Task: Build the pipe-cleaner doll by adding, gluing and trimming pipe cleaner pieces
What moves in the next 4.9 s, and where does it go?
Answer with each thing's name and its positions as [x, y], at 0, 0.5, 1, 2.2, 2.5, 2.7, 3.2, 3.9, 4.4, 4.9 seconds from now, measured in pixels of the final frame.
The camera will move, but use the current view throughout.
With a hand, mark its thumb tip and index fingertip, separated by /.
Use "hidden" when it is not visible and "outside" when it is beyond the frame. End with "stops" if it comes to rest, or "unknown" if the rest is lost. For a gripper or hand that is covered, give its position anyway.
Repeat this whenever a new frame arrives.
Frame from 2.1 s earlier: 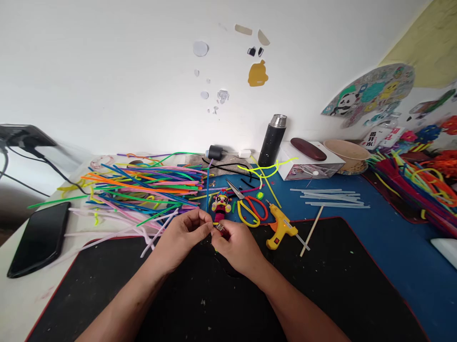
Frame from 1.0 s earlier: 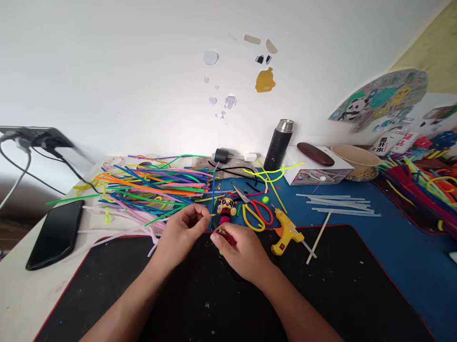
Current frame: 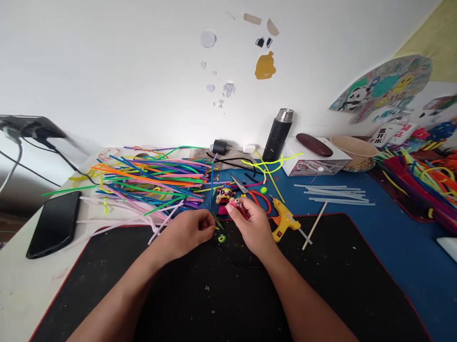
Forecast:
red lighter: [241, 208] [239, 210] [241, 209] [239, 211] [238, 212] [238, 213] [234, 215] [239, 242] [242, 255] [242, 255]
left hand: [214, 228]/[213, 232] [207, 231]/[209, 235] [208, 228]/[212, 233] [209, 226]/[209, 230] [210, 221]/[210, 227] [208, 219]/[208, 229] [212, 214]/[203, 210] [217, 222]/[215, 222] [224, 232]/[224, 234] [218, 232]/[223, 237]
right hand: [228, 204]/[228, 210] [225, 207]/[226, 214] [226, 206]/[227, 213] [224, 208]/[226, 215] [224, 208]/[224, 215] [224, 208]/[223, 214] [220, 212]/[223, 217] [235, 247]/[234, 241] [233, 225]/[230, 228] [226, 226]/[226, 230]

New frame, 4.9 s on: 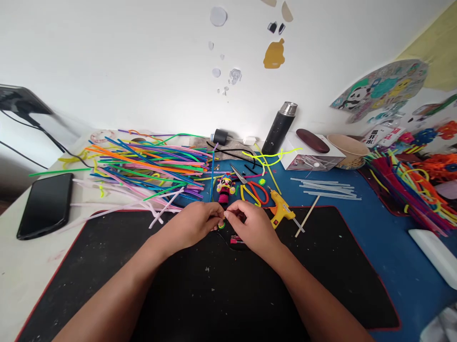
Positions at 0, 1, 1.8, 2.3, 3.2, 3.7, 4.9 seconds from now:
small neon green pipe cleaner coil: [221, 225] [221, 225] [220, 226] [224, 206] [230, 207] stops
short yellow pipe cleaner piece: [224, 216] [240, 216] [242, 216] [238, 213] [233, 206] hidden hidden
left hand: [219, 219]/[224, 223] [183, 168]/[171, 198] [217, 221]/[228, 225] [230, 209]/[226, 206] [236, 211]/[230, 210] [236, 209]/[230, 209] [237, 206]/[230, 208]
right hand: [227, 213]/[227, 217] [242, 212]/[243, 219] [245, 212]/[245, 220] [240, 209]/[240, 217] [235, 205]/[233, 210] stops

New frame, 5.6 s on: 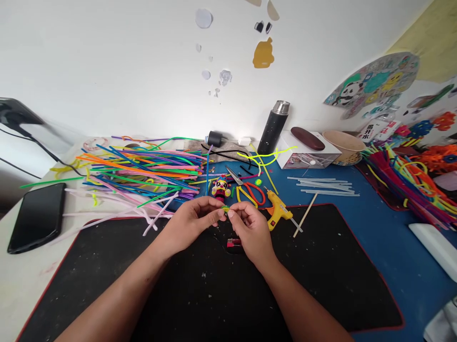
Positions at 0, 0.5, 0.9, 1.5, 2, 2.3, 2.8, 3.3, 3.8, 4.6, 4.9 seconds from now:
small neon green pipe cleaner coil: [226, 209] [225, 211] [224, 212] [224, 211] [225, 213] [224, 212] [223, 212] [225, 210] [221, 210] [211, 200] [212, 202]
left hand: [228, 212]/[226, 209] [230, 214]/[223, 215] [228, 212]/[223, 213] [229, 213]/[225, 215] [230, 208]/[225, 220] [229, 207]/[223, 219] [227, 204]/[218, 217] [208, 190]/[196, 204] [213, 193]/[213, 201] [214, 198]/[209, 198] [216, 200]/[212, 201]
right hand: [229, 211]/[229, 213] [226, 213]/[227, 216] [227, 212]/[226, 215] [226, 213]/[226, 214] [227, 212]/[228, 215] [227, 212]/[227, 216] [226, 212]/[226, 216] [229, 211]/[230, 215] [224, 210]/[225, 214] [216, 201]/[217, 204] [213, 200]/[215, 205]

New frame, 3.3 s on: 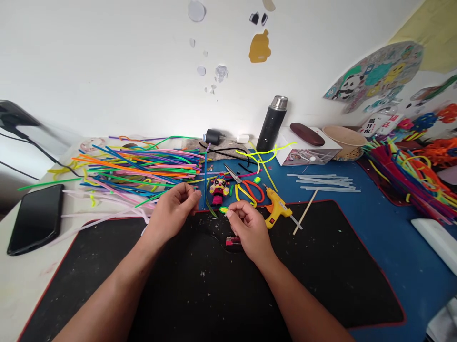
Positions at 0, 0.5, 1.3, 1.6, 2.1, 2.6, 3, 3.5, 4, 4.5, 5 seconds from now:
small neon green pipe cleaner coil: [224, 209] [219, 209] [208, 199] [209, 201] stops
left hand: [205, 189]/[194, 203] [210, 192]/[210, 200] [211, 197]/[207, 197] [213, 199]/[209, 200] [214, 202]/[211, 202] [216, 203]/[211, 204] [217, 204]/[212, 202] [215, 202]/[213, 201] [214, 203]/[212, 205] [214, 202]/[209, 203] [216, 202]/[213, 200]
right hand: [227, 210]/[228, 214] [222, 209]/[223, 212] [213, 200]/[215, 203] [210, 199]/[213, 204] [212, 203]/[213, 206] [212, 204]/[213, 207] [212, 205]/[213, 208] [212, 202]/[213, 207] stops

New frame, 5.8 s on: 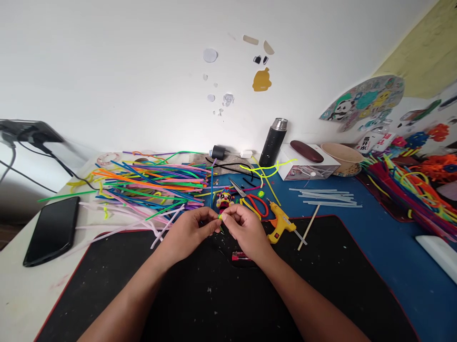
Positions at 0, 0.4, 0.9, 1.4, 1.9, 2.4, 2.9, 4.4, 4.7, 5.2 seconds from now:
left hand: [224, 220]/[220, 228] [224, 220]/[221, 227] [226, 216]/[218, 224] [222, 217]/[219, 220] [224, 217]/[219, 222] [221, 212]/[220, 219] [223, 216]/[217, 220] [221, 217]/[223, 215] [221, 217]/[224, 215] [223, 218]/[218, 219]

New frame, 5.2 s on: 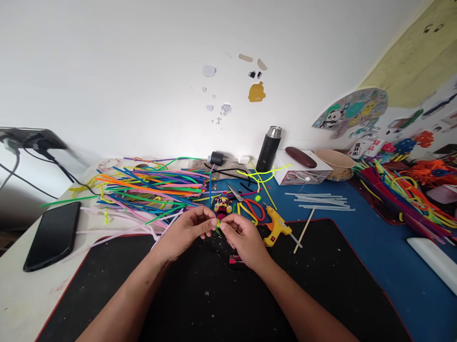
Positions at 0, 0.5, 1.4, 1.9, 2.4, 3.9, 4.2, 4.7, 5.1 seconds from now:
small neon green pipe cleaner coil: [218, 223] [219, 228] [223, 227] [224, 227] [225, 236] hidden [229, 236] [222, 234] [224, 234]
left hand: [220, 221]/[216, 222] [223, 224]/[217, 228] [225, 228]/[220, 231] [221, 218]/[217, 226] [203, 203]/[200, 207] [227, 236]/[233, 227] [226, 237]/[228, 242] [221, 233]/[215, 238] [224, 228]/[217, 236]
right hand: [219, 223]/[220, 228] [219, 225]/[221, 230] [224, 227]/[226, 233] [226, 226]/[227, 233] [232, 236]/[230, 240] [233, 230]/[232, 236] [239, 223]/[237, 230] [238, 227]/[247, 232] [234, 233]/[236, 238]

